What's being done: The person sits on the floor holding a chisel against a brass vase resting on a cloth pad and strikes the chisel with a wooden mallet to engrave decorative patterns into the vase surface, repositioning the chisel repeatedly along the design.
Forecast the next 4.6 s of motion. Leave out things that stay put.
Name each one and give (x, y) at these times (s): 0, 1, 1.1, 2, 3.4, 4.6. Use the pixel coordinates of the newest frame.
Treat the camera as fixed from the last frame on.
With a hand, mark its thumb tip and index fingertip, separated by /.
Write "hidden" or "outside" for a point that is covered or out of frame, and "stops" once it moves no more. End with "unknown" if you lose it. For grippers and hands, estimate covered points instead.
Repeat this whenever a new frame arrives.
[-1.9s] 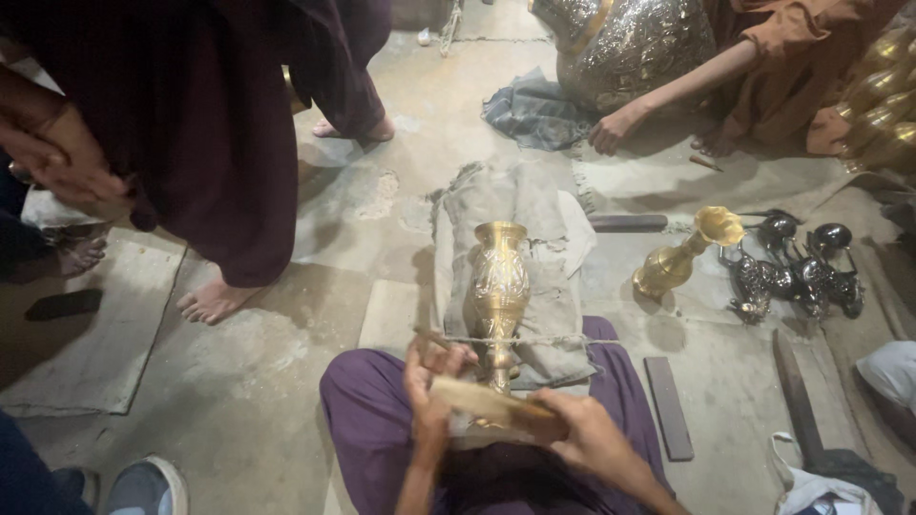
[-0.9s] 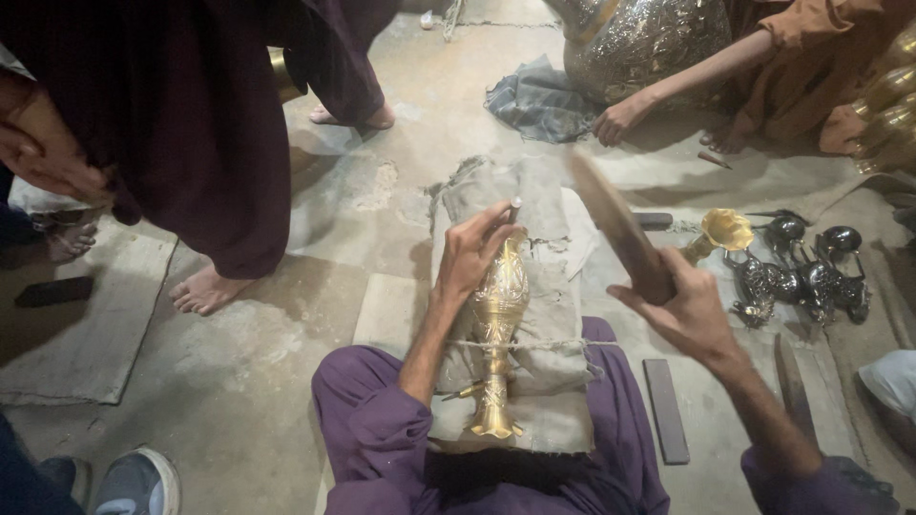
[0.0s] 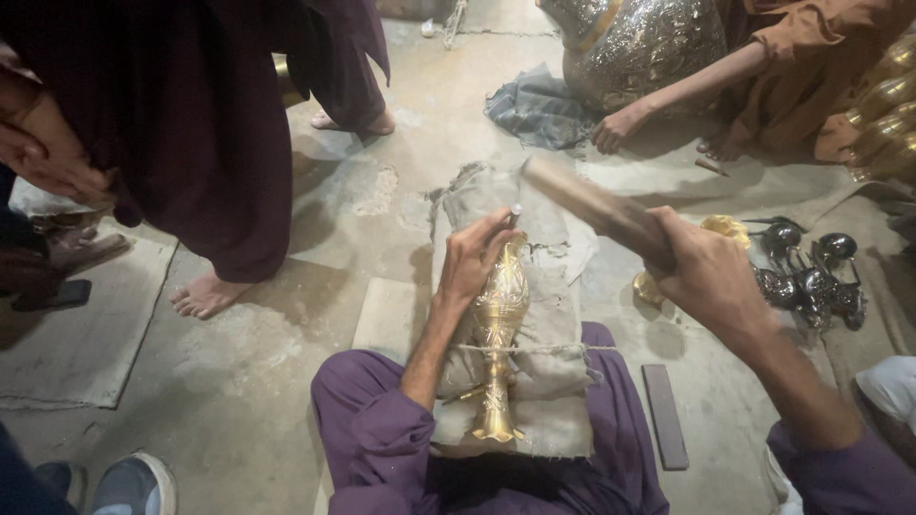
long wooden mallet stick: (630, 226) (631, 228) (631, 223) (628, 202) (636, 190) (632, 199)
right hand: (655, 261)/(648, 220) (661, 254)/(658, 221) (660, 248)/(660, 212) (648, 246)/(648, 202) (650, 236)/(642, 186) (649, 222)/(642, 185)

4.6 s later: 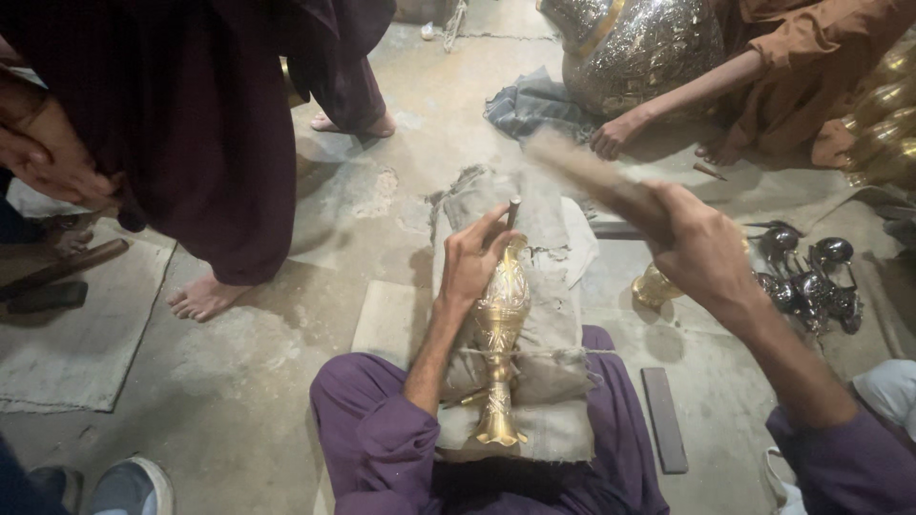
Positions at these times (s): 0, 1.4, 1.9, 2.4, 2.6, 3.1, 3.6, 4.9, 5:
long wooden mallet stick: (633, 203) (638, 212) (650, 224) (651, 229) (643, 218) (644, 230) (647, 238) (636, 202) (639, 204)
right hand: (649, 226)/(643, 190) (666, 232)/(641, 189) (663, 229)/(635, 198) (662, 232)/(642, 198) (662, 239)/(639, 198) (659, 247)/(639, 205) (662, 256)/(640, 209) (642, 218)/(599, 164) (647, 219)/(596, 172)

